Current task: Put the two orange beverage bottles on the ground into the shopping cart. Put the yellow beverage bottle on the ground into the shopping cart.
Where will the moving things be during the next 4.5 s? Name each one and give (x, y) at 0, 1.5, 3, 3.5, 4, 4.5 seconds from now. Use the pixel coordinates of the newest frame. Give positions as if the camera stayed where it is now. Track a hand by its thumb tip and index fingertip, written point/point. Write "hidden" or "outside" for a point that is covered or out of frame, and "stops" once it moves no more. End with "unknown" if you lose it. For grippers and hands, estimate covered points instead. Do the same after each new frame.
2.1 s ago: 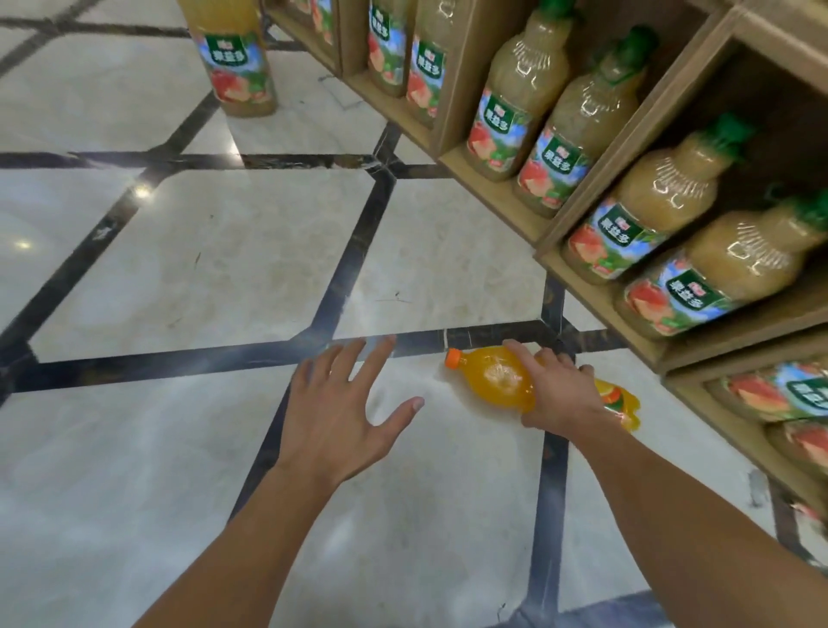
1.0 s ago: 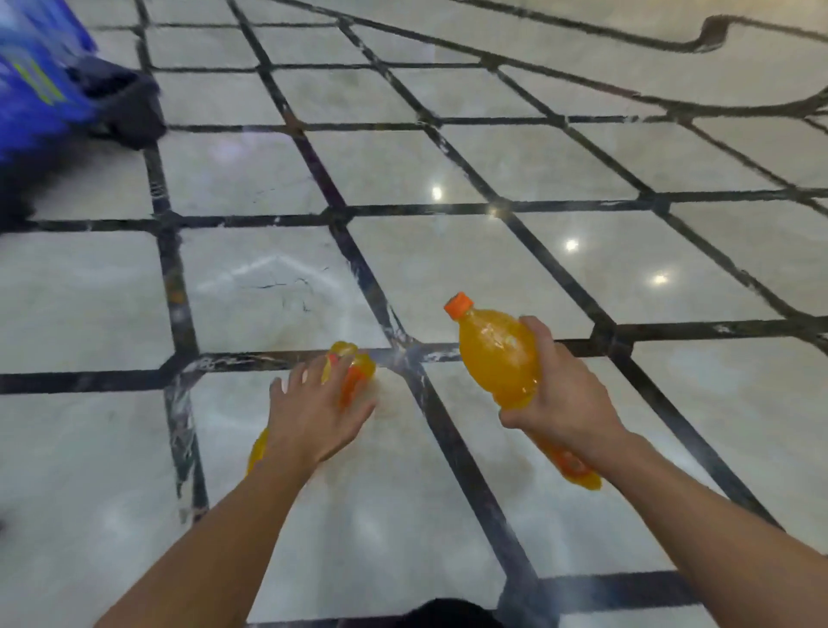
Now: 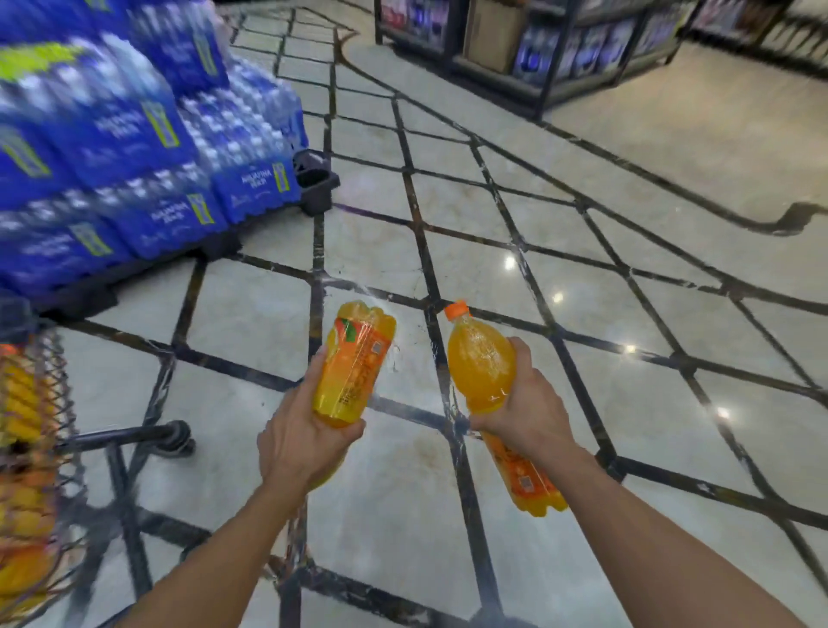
right hand: (449, 422)/(505, 338) outside unknown

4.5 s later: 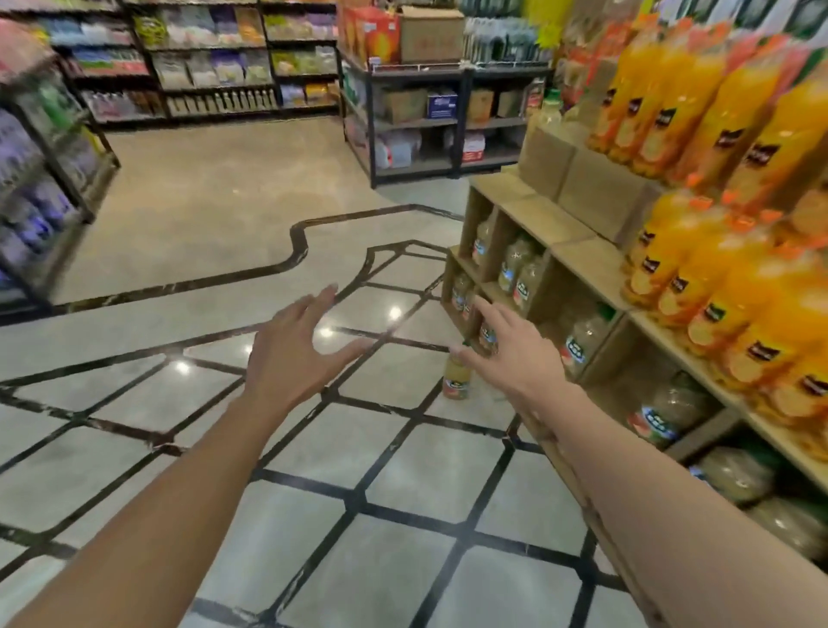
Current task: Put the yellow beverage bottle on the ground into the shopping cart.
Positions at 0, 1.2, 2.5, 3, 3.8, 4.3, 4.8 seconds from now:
large yellow juice bottle with green cap: (457, 372) (457, 372) (452, 358) (437, 324) (255, 336) outside hidden
left hand: (369, 335)/(330, 280) (460, 338)/(448, 317) (458, 381)/(439, 355) unknown
right hand: (453, 339)/(476, 292) (474, 337)/(491, 325) (451, 348)/(457, 337) (417, 313)/(423, 305) (240, 323)/(193, 285) outside unknown

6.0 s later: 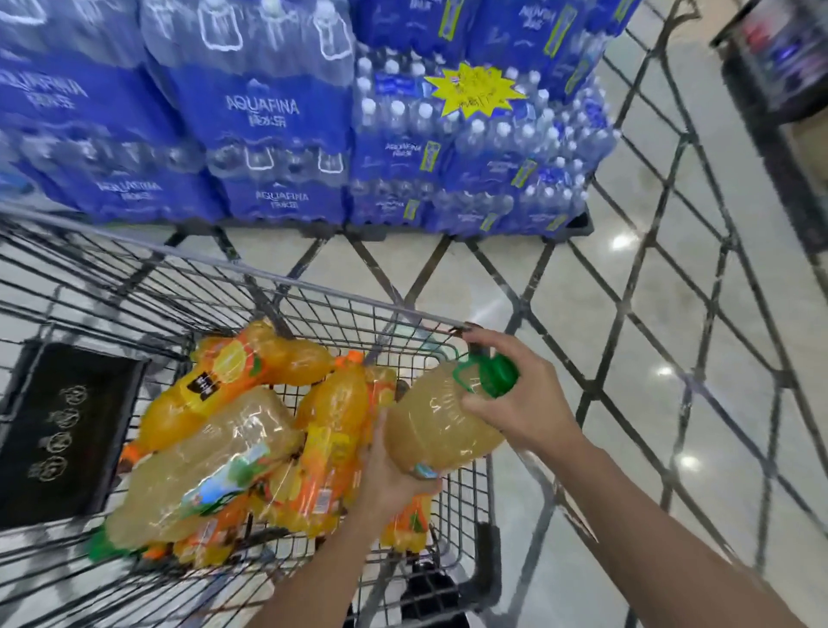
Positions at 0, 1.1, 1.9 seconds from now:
large yellow juice bottle with green cap: (445, 417) (400, 445) (412, 550)
left hand: (444, 496)/(390, 414) (374, 473)/(357, 423) (400, 398)/(398, 331)
right hand: (463, 402)/(461, 341) (371, 349)/(391, 351) (433, 403)/(457, 375)

